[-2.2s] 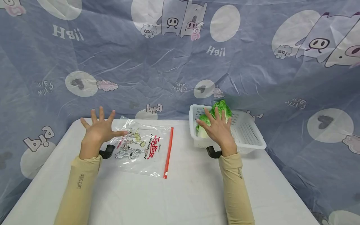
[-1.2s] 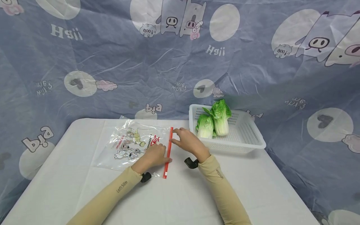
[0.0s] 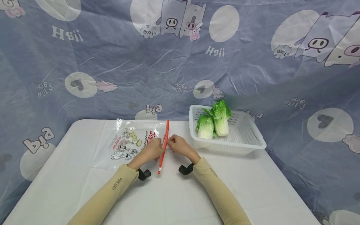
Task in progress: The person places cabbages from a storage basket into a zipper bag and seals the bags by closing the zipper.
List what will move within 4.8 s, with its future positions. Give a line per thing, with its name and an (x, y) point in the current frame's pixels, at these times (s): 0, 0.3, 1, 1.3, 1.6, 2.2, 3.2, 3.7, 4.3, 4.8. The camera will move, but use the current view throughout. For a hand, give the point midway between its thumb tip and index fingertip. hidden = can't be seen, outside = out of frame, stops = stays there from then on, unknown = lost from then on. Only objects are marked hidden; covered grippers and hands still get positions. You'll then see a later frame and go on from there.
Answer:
left hand: (167, 149) (164, 143) (144, 127) (136, 122) (138, 124) (146, 141) (124, 124) (128, 130) (136, 132) (140, 126)
right hand: (172, 143) (167, 145) (167, 143) (167, 145) (165, 145) (164, 143) (163, 150) (163, 149) (165, 139) (166, 136)

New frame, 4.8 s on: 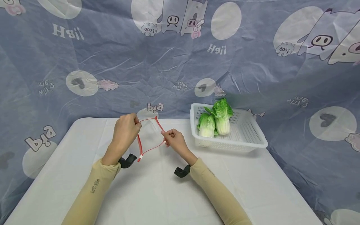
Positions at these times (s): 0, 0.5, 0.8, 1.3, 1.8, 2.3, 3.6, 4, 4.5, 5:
clear zipper bag with red seal: (137, 140) (137, 141) (136, 142) (136, 142) (135, 143) (135, 144) (133, 144) (134, 144) (134, 145) (132, 146)
green and white napa cabbage: (222, 117) (222, 117) (222, 117) (222, 117) (223, 117) (222, 117) (226, 111) (212, 108) (170, 127) (158, 137)
left hand: (141, 125) (143, 127) (144, 130) (145, 131) (146, 132) (146, 132) (144, 130) (145, 130) stops
right hand: (167, 135) (182, 127) (198, 123) (222, 120) (232, 116) (229, 119) (235, 111) (220, 109) (178, 131) (166, 139)

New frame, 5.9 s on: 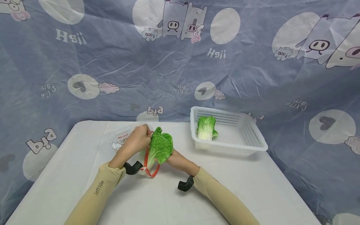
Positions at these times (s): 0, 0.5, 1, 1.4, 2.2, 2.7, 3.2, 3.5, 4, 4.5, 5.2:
clear zipper bag with red seal: (129, 148) (130, 147) (130, 147) (129, 148) (132, 149) (130, 150) (131, 150) (132, 149) (136, 150) (160, 144) (168, 136)
green and white napa cabbage: (157, 151) (155, 150) (154, 149) (150, 151) (149, 153) (147, 151) (146, 151) (145, 152) (146, 151) (161, 142) (170, 137)
left hand: (153, 137) (154, 135) (154, 136) (153, 133) (159, 139) (156, 136) (155, 134) (154, 133) (153, 131) (163, 138) (162, 140)
right hand: (159, 150) (156, 150) (158, 149) (154, 148) (155, 147) (163, 160) (168, 144) (168, 144) (167, 144) (181, 130) (191, 121)

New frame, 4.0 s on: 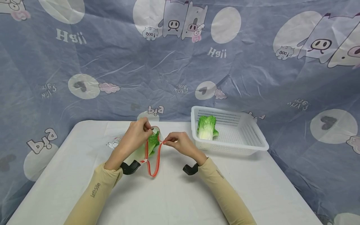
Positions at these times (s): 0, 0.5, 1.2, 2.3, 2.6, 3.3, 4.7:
clear zipper bag with red seal: (137, 150) (161, 144) (169, 136) (152, 123) (154, 132) (151, 136) (143, 150)
green and white napa cabbage: (147, 151) (162, 142) (171, 136) (155, 132) (152, 143) (149, 145) (131, 154)
left hand: (153, 131) (163, 138) (162, 140) (123, 103) (132, 114) (145, 119) (160, 136)
right hand: (168, 144) (181, 130) (192, 121) (194, 108) (190, 110) (180, 113) (189, 120)

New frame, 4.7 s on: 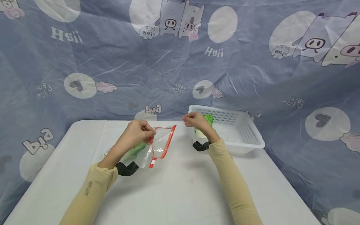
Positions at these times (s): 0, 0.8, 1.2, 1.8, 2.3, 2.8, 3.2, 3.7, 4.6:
clear zipper bag with red seal: (141, 149) (137, 154) (137, 153) (138, 148) (138, 146) (135, 145) (131, 145) (132, 147) (135, 151)
green and white napa cabbage: (128, 153) (119, 155) (119, 155) (129, 152) (129, 149) (127, 149) (124, 150) (123, 152) (124, 154)
green and white napa cabbage: (205, 126) (204, 127) (203, 126) (207, 115) (204, 103) (169, 114) (156, 126) (151, 137) (151, 148)
left hand: (158, 135) (165, 148) (161, 144) (153, 135) (151, 132) (148, 128) (147, 126) (148, 127) (156, 135)
right hand: (187, 119) (209, 127) (209, 128) (213, 115) (212, 103) (179, 117) (162, 131) (158, 142) (157, 149)

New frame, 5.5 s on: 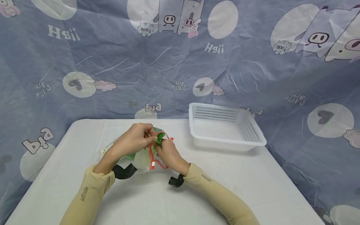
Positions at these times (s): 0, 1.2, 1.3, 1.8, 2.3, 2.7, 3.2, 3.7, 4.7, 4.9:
clear zipper bag with red seal: (137, 151) (136, 147) (137, 147) (155, 143) (161, 136) (164, 133) (164, 138) (157, 144) (155, 149) (154, 147)
green and white napa cabbage: (126, 153) (126, 151) (126, 151) (144, 149) (152, 143) (157, 146) (161, 152) (155, 161) stops
green and white napa cabbage: (148, 149) (146, 144) (146, 144) (165, 136) (168, 133) (169, 131) (165, 134) (158, 142) (159, 146) (159, 146)
left hand: (158, 140) (153, 132) (152, 131) (158, 147) (156, 135) (146, 129) (137, 119) (146, 120) (154, 121) (146, 116)
right hand: (159, 147) (169, 138) (169, 138) (185, 127) (195, 121) (199, 117) (207, 121) (204, 118) (160, 126) (164, 125)

